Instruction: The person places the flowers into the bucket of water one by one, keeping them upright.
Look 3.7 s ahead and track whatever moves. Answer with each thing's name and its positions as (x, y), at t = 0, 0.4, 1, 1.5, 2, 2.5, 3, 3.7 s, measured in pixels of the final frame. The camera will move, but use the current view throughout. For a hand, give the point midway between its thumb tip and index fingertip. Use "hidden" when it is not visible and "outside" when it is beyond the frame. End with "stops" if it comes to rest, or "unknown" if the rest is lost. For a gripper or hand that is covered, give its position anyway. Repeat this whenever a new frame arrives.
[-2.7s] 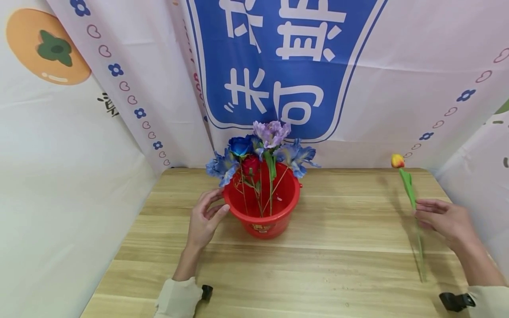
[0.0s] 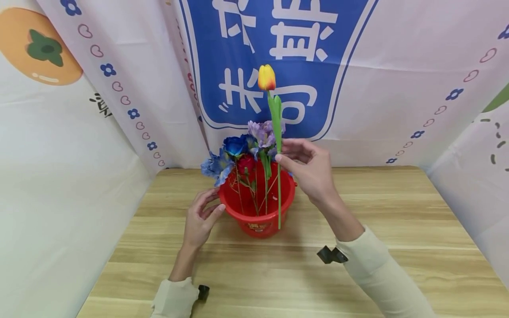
yellow and red tulip: (278, 149) (272, 139) (262, 146) (258, 156) (254, 166) (253, 174) stops
right hand: (272, 150) (265, 140) (255, 146) (252, 157) (248, 167) (253, 169) (286, 172) unknown

